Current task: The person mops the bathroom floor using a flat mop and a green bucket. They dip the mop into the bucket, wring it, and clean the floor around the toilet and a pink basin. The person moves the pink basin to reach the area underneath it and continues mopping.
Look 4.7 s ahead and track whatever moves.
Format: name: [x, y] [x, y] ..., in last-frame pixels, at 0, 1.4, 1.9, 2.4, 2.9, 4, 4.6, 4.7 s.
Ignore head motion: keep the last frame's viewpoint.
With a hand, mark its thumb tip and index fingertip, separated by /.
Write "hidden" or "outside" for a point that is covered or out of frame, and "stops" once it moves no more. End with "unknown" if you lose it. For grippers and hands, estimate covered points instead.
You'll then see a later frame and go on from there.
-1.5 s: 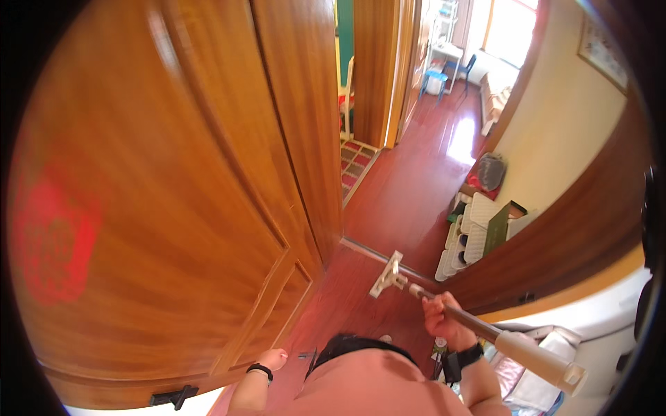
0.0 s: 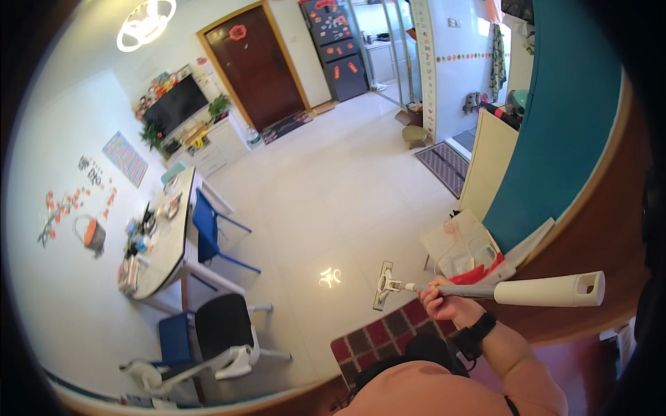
flat mop with metal pole and white grip: [479, 291] [462, 96] [485, 83] [507, 78] [515, 74] [564, 90] stops
left hand: [340, 360]/[341, 360] [365, 140]/[364, 144] [423, 101]/[423, 103] [471, 78]/[472, 80] [507, 56]/[510, 54] [560, 86]/[560, 84] stops
right hand: [430, 286]/[432, 289] [453, 92]/[452, 93] [480, 81]/[480, 81] [503, 75]/[503, 75] [522, 76]/[520, 76] [562, 94]/[561, 92] stops

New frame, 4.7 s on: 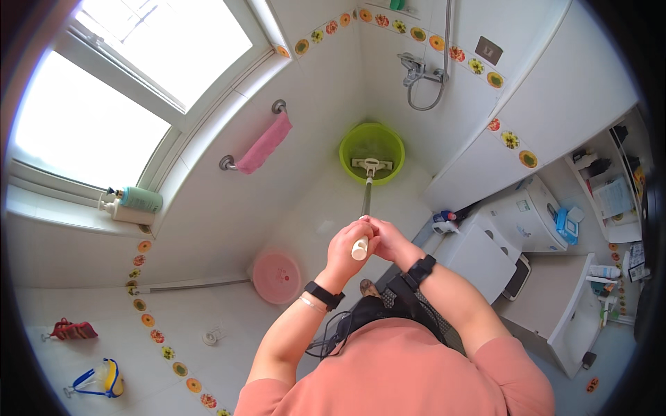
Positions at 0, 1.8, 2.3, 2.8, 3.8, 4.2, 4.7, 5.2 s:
flat mop with metal pole and white grip: [366, 203] [360, 187] [359, 187] [357, 189] [354, 199] [361, 201] [400, 197] [426, 214]
left hand: [375, 245]/[369, 243] [358, 202]/[351, 202] [358, 210]/[349, 210] [354, 208]/[348, 209] [360, 228]/[352, 228] [362, 239]/[353, 238] [428, 234]/[428, 227] [304, 275]/[298, 271]

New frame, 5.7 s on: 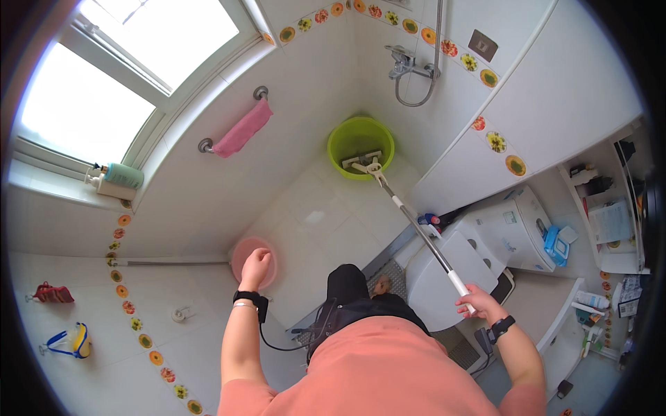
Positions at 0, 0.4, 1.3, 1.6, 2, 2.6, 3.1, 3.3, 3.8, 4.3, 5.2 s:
flat mop with metal pole and white grip: [416, 226] [416, 223] [429, 181] [409, 180] [404, 182] [409, 188] [398, 197] [423, 199] [412, 196] [416, 203] [418, 209]
left hand: [270, 255]/[269, 253] [323, 198]/[322, 196] [364, 137]/[365, 148] [356, 129]/[351, 136] [363, 141]/[359, 151] [347, 125]/[344, 138] [355, 130]/[350, 142] [342, 120]/[345, 137] [363, 128]/[359, 142] [357, 130]/[352, 146] [352, 137]/[345, 142]
right hand: [459, 300]/[459, 291] [465, 304]/[470, 303] [586, 354]/[600, 333] [523, 327]/[526, 323] [473, 236]/[482, 226] [510, 283]/[519, 263] [458, 283]/[470, 256] [542, 307]/[551, 287] [490, 240]/[495, 222] [515, 303]/[512, 297] [538, 298]/[539, 292]

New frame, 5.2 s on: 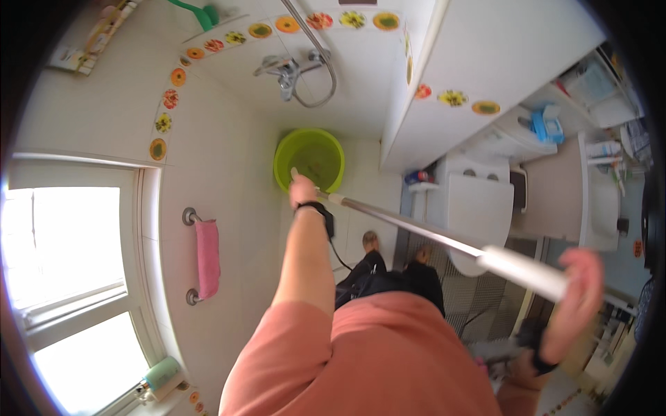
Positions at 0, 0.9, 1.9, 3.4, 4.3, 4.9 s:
flat mop with metal pole and white grip: [421, 230] [489, 275] [430, 265] [435, 285] outside outside
left hand: [298, 178]/[295, 186] [329, 181]/[326, 170] [451, 296]/[451, 290] [464, 270]/[451, 273] outside outside

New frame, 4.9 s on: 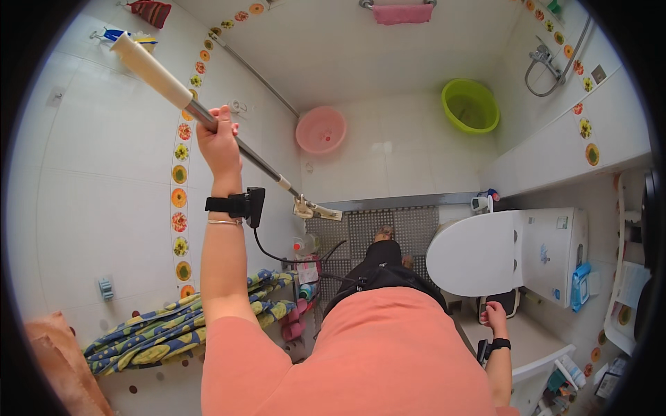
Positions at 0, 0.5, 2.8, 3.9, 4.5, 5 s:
flat mop with metal pole and white grip: [234, 142] [206, 169] [262, 184] [206, 190] [235, 180] [249, 147]
pink plastic basin: [322, 131] [322, 131] [335, 126] [286, 111] [270, 124] [264, 121]
left hand: [224, 109]/[224, 115] [178, 148]/[179, 153] [172, 197]/[183, 199] [185, 199]/[185, 202] [179, 199]/[183, 199] [203, 164]/[205, 169]
right hand: [488, 307]/[487, 304] [475, 295]/[474, 291] [363, 119]/[360, 115] [327, 122]/[323, 119] [287, 159]/[286, 162] [278, 197]/[276, 208]

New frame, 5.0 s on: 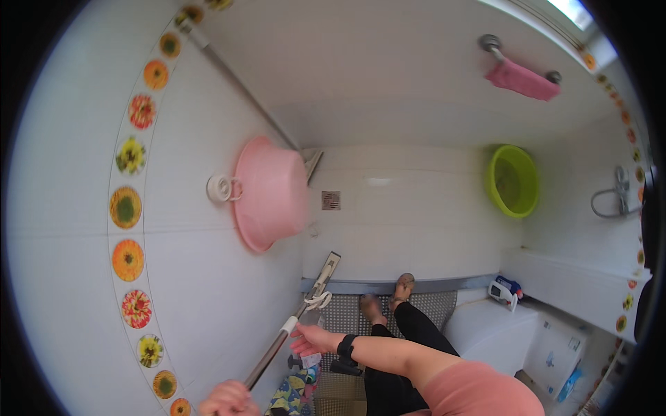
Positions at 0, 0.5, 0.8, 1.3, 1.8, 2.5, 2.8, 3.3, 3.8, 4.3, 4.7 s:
flat mop with metal pole and white grip: [281, 339] [417, 313] [462, 239] [422, 231] [323, 319] [317, 401] [323, 396] [348, 320] [343, 312] [330, 364] [332, 393]
left hand: [215, 403]/[222, 406] outside [488, 281]/[493, 264] [416, 278]/[413, 277] [303, 407]/[301, 405] outside outside [363, 409]/[352, 408] [357, 398]/[350, 396] outside outside
right hand: [298, 324]/[294, 336] [399, 264]/[397, 270] [468, 202]/[465, 203] [430, 197]/[429, 199] [326, 269]/[330, 275] [312, 370]/[318, 371] [321, 359]/[324, 359] [339, 259]/[342, 262] [335, 262]/[339, 266] [323, 318]/[332, 321] [325, 356]/[334, 357]

